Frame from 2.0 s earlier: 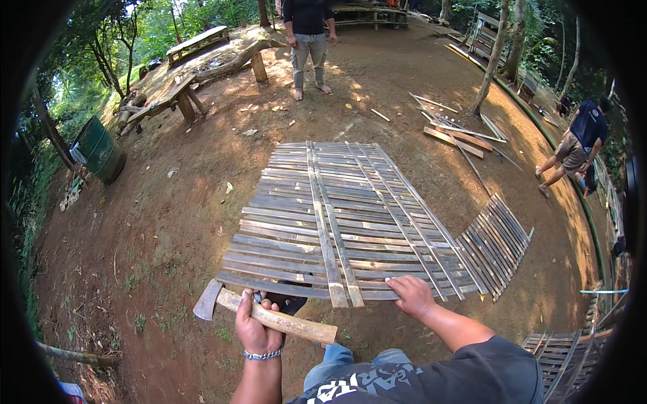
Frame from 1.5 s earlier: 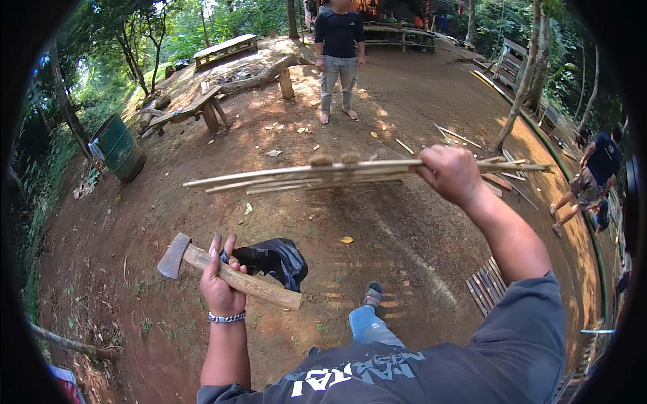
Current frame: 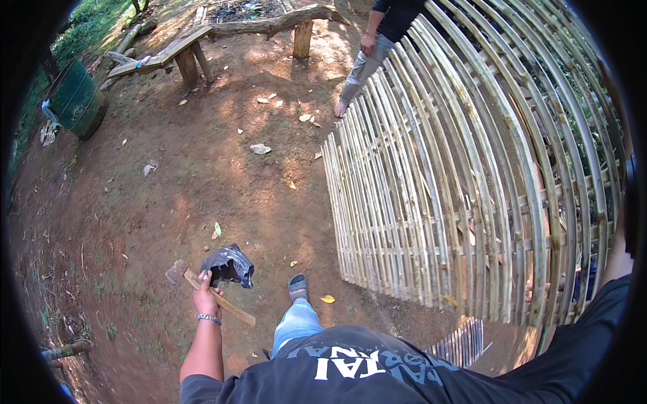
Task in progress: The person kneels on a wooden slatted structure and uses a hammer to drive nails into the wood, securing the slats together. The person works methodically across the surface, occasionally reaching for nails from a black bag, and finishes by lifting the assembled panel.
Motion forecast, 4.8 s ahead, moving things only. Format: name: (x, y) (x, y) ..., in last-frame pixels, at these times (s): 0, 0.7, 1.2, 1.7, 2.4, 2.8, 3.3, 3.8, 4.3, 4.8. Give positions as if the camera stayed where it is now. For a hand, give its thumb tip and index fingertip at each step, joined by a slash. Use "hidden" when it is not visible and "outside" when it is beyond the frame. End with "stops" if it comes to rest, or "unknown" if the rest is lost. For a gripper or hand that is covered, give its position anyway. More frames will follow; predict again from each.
large bamboo slat panel: (479, 269) (482, 239) (468, 240) (469, 245) (491, 237) (507, 225) (521, 202) (499, 204) (521, 195) (458, 246)
wooden-handled hatchet: (206, 290) (240, 293) (216, 282) (221, 294) (227, 333) (227, 351) (303, 395) outside outside (69, 320)
black plastic bag: (229, 266) (273, 292) (244, 277) (255, 289) (261, 333) (276, 342) (386, 390) outside outside (120, 363)
left hand: (205, 275)/(205, 271) (238, 277)/(238, 271) (213, 266)/(215, 266) (222, 279)/(223, 278) (229, 319)/(228, 319) (230, 333)/(229, 334) (318, 377)/(315, 376) outside outside (84, 323)/(88, 333)

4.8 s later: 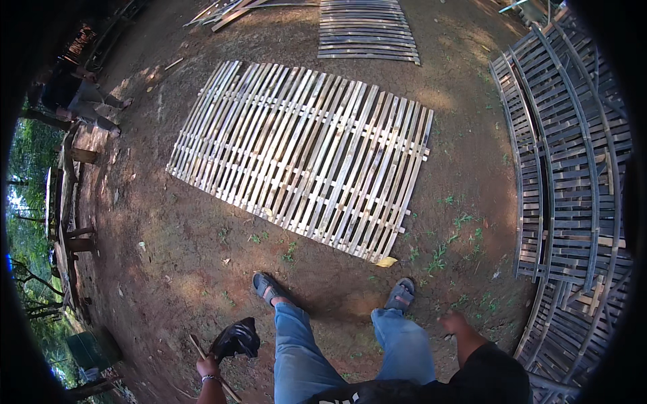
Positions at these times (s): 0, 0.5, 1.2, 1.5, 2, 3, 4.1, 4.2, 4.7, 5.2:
wooden-handled hatchet: (209, 365) (135, 379) (28, 272) (36, 204) (58, 134) (99, 68) (160, 60) stops
black plastic bag: (237, 339) (144, 367) (37, 265) (50, 166) (83, 131) (142, 39) hidden hidden (251, 34) (251, 34)
left hand: (214, 353)/(215, 354) (127, 369)/(129, 367) (28, 268)/(29, 264) (36, 200)/(40, 198) (60, 219)/(62, 219) (99, 68)/(99, 69) (163, 58)/(161, 60) (163, 60)/(161, 62) (165, 57)/(163, 58) (165, 55)/(164, 56)
right hand: (441, 312)/(454, 302) (234, 339)/(259, 321) (44, 277)/(45, 269) (43, 191)/(49, 190) (77, 143)/(84, 139) (134, 44)/(139, 43) (199, 52)/(201, 51) stops

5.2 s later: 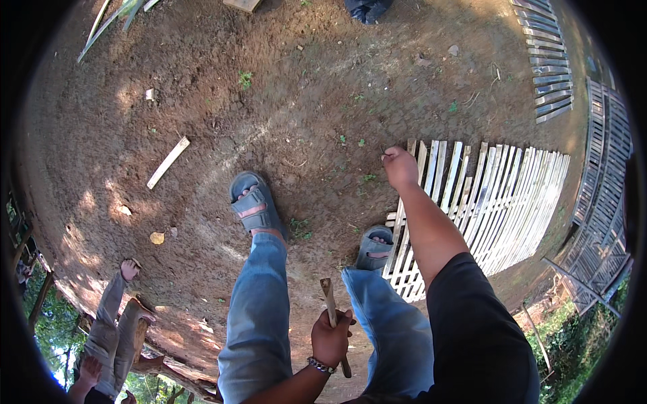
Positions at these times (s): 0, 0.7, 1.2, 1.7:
wooden-handled hatchet: (334, 323) (325, 313) (312, 332) (261, 333)
left hand: (349, 313)/(346, 318) (340, 302)/(337, 309) (330, 324)/(328, 333) (278, 322)/(278, 330)
right hand: (385, 156)/(386, 153) (385, 131)/(386, 133) outside outside

